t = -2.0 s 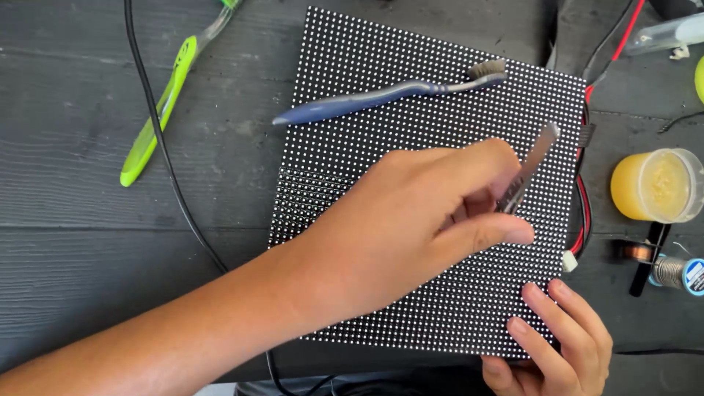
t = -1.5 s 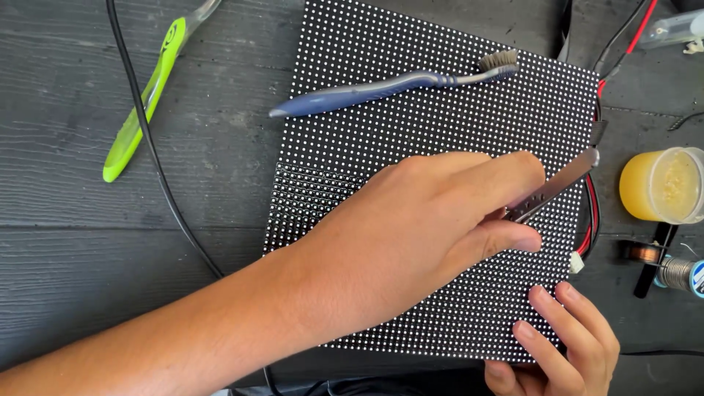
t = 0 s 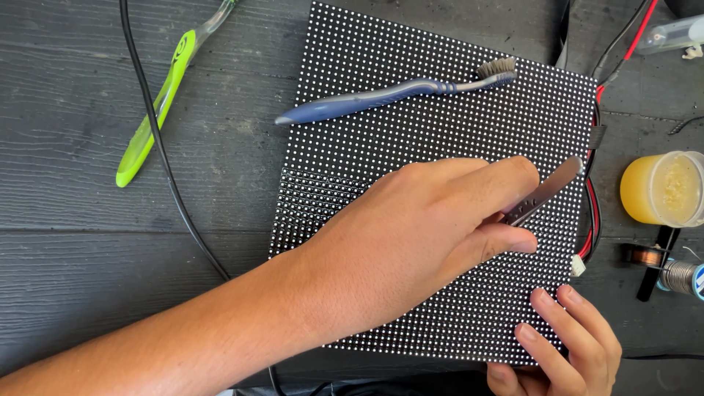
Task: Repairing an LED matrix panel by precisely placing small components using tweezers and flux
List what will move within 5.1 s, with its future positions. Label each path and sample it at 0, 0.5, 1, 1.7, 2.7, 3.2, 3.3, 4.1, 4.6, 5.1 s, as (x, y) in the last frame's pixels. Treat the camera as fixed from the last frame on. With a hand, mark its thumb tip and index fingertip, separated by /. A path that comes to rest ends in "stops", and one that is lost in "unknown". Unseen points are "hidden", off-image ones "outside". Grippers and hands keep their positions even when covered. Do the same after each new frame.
silver metal tweezers: (521, 210) (521, 212) (520, 213) (525, 214) (536, 218) (537, 219) (538, 218) (545, 222) (540, 214) outside
left hand: (536, 245)/(496, 224) (534, 244)/(492, 228) (529, 246)/(502, 224) (540, 249)/(499, 228) (547, 256)/(546, 211) (555, 255)/(531, 224) (554, 251)/(529, 225) (562, 257)/(528, 242) (573, 250)/(541, 237) outside
right hand: (499, 361)/(526, 330) (498, 359)/(527, 331) (498, 359)/(527, 331) (499, 359)/(529, 331) (502, 362)/(530, 331) (502, 362)/(530, 332) (502, 361)/(531, 330) (507, 369)/(532, 333) (512, 374)/(532, 334) outside

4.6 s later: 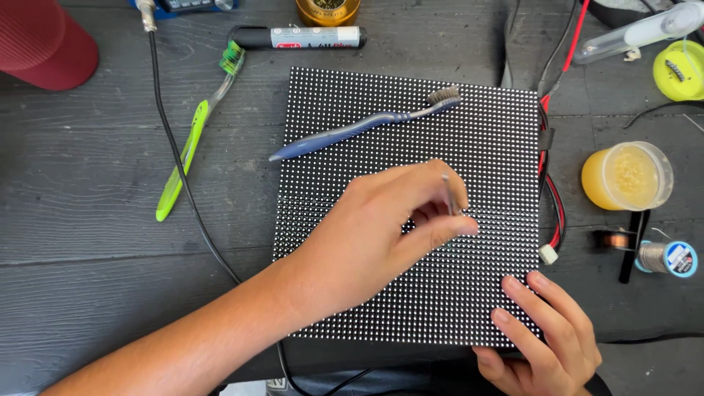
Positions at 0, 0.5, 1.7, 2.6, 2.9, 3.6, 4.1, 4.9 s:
silver metal tweezers: (452, 202) outside (440, 181) (557, 349) (571, 335) (556, 328) (562, 313) (568, 330)
clear tub of yellow flux: (627, 176) (627, 176) (627, 176) (566, 265) (553, 279) (571, 283) (559, 265) (608, 297)
left hand: (475, 226)/(458, 220) outside (477, 199)/(478, 170) (586, 345)/(607, 342) (592, 337)/(588, 323) (576, 314)/(575, 320) (576, 313)/(588, 305) (575, 341)/(593, 331)
right hand: (485, 350)/(499, 313) outside/(550, 354) outside (567, 304)/(672, 243) (540, 319)/(662, 265) (547, 316)/(687, 278) (543, 308)/(645, 235) (649, 381)/(624, 302)

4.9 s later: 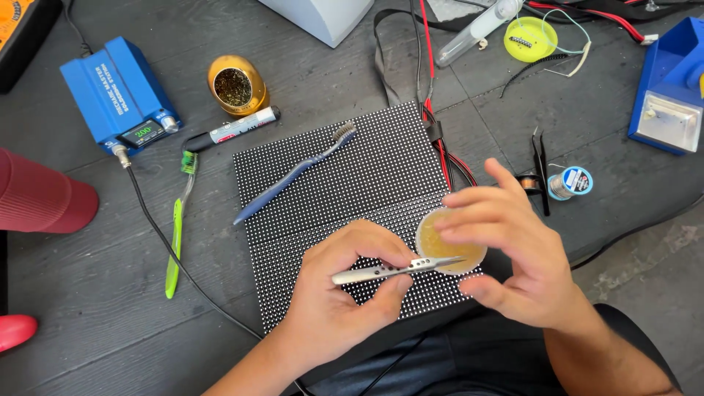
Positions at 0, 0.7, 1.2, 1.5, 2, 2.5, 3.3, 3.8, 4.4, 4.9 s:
silver metal tweezers: (396, 270) (386, 288) (392, 291) (393, 296) (403, 305) (399, 300) (406, 315) (396, 305) (392, 300) (379, 292)
left hand: (407, 275)/(405, 265) (398, 295)/(393, 287) (404, 296)/(400, 289) (407, 302)/(396, 297) (413, 312)/(400, 309) (409, 301)/(401, 306) (428, 329)/(412, 325) (414, 309)/(397, 319) (415, 325)/(399, 278) (389, 301)/(380, 293)
right hand: (467, 284)/(448, 239) (501, 260)/(497, 260) (455, 280)/(457, 272) (459, 284)/(460, 276) (470, 295)/(473, 289) (501, 296)/(481, 250) (457, 298)/(479, 289) (486, 289)/(512, 274) (459, 299)/(460, 294) (474, 285)/(480, 287)

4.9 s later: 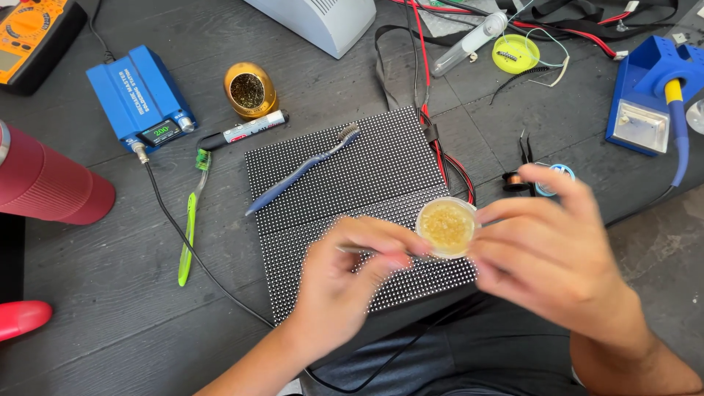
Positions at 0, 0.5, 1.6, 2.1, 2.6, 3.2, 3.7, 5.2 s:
silver metal tweezers: (391, 252) (370, 221) (409, 246) (408, 245) (407, 247) (408, 247) (400, 241) (400, 251)
clear tub of yellow flux: (447, 227) (447, 227) (452, 218) (452, 219) (452, 220) (452, 221) (452, 221) (436, 215)
left hand: (400, 260)/(391, 253) (379, 227)/(370, 218) (412, 241)/(410, 246) (411, 241)/(408, 246) (411, 243)/(407, 248) (413, 243)/(409, 248) (410, 241)/(399, 240) (408, 251)/(396, 254)
right hand: (473, 254)/(478, 256) (448, 284)/(470, 191) (432, 256)/(468, 196) (432, 260)/(470, 197) (435, 262)/(470, 197) (432, 261)/(470, 198) (437, 268)/(467, 194) (437, 280)/(439, 213)

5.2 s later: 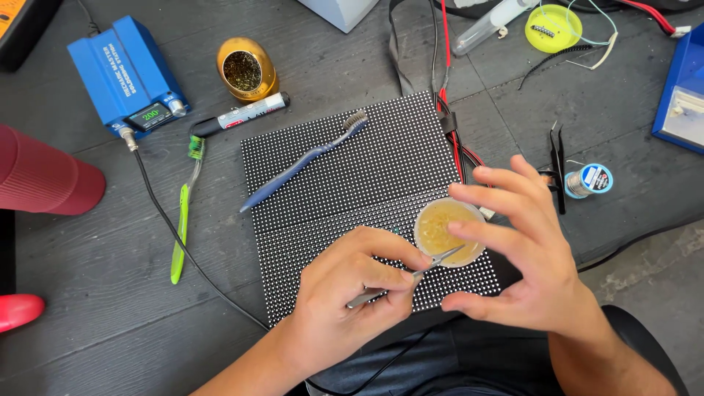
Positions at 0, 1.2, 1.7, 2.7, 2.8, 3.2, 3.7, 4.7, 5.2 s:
silver metal tweezers: (405, 278) (351, 244) (379, 288) (368, 260) (368, 261) (370, 259) (372, 263) (373, 266) (368, 272)
clear tub of yellow flux: (450, 231) (516, 164) (498, 124) (492, 120) stops
left hand: (414, 277)/(400, 285) (355, 246)/(349, 261) (393, 303)/(388, 318) (375, 271)/(385, 276) (375, 269)/(384, 274) (376, 266)/(388, 270) (382, 265)/(388, 273) (384, 269)/(387, 278) (381, 277)/(382, 290)
right hand: (447, 304)/(453, 229) (498, 186)/(538, 125) (483, 144)/(505, 96) (397, 269)/(394, 221) (393, 274)/(397, 233) (393, 271)/(398, 234) (393, 274)/(404, 244) (393, 269)/(407, 248) (394, 279)/(404, 247)

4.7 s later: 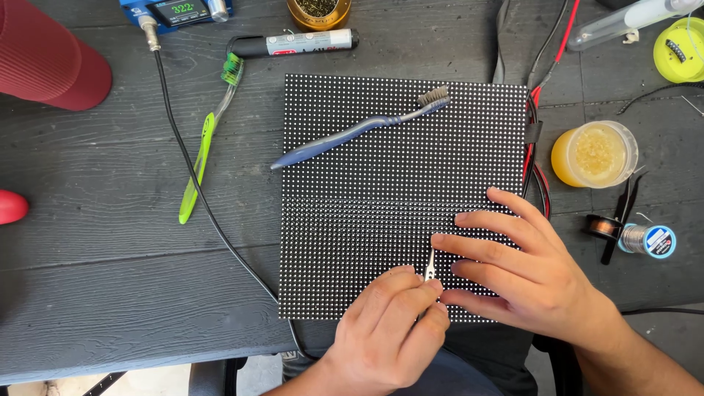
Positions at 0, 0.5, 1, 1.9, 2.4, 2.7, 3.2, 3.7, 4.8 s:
silver metal tweezers: (428, 293) (420, 298) (411, 308) (437, 294) stops
left hand: (442, 304)/(439, 309) (436, 311)/(431, 321) (422, 320)/(415, 315) (444, 309)/(446, 302) (440, 299)/(445, 297) (441, 303)/(444, 299) (441, 301)/(444, 297) (440, 303)/(442, 301) (443, 298)/(450, 299)
right hand: (440, 293)/(462, 277) (439, 305)/(460, 275) (444, 308)/(463, 271) (449, 301)/(471, 268) stops

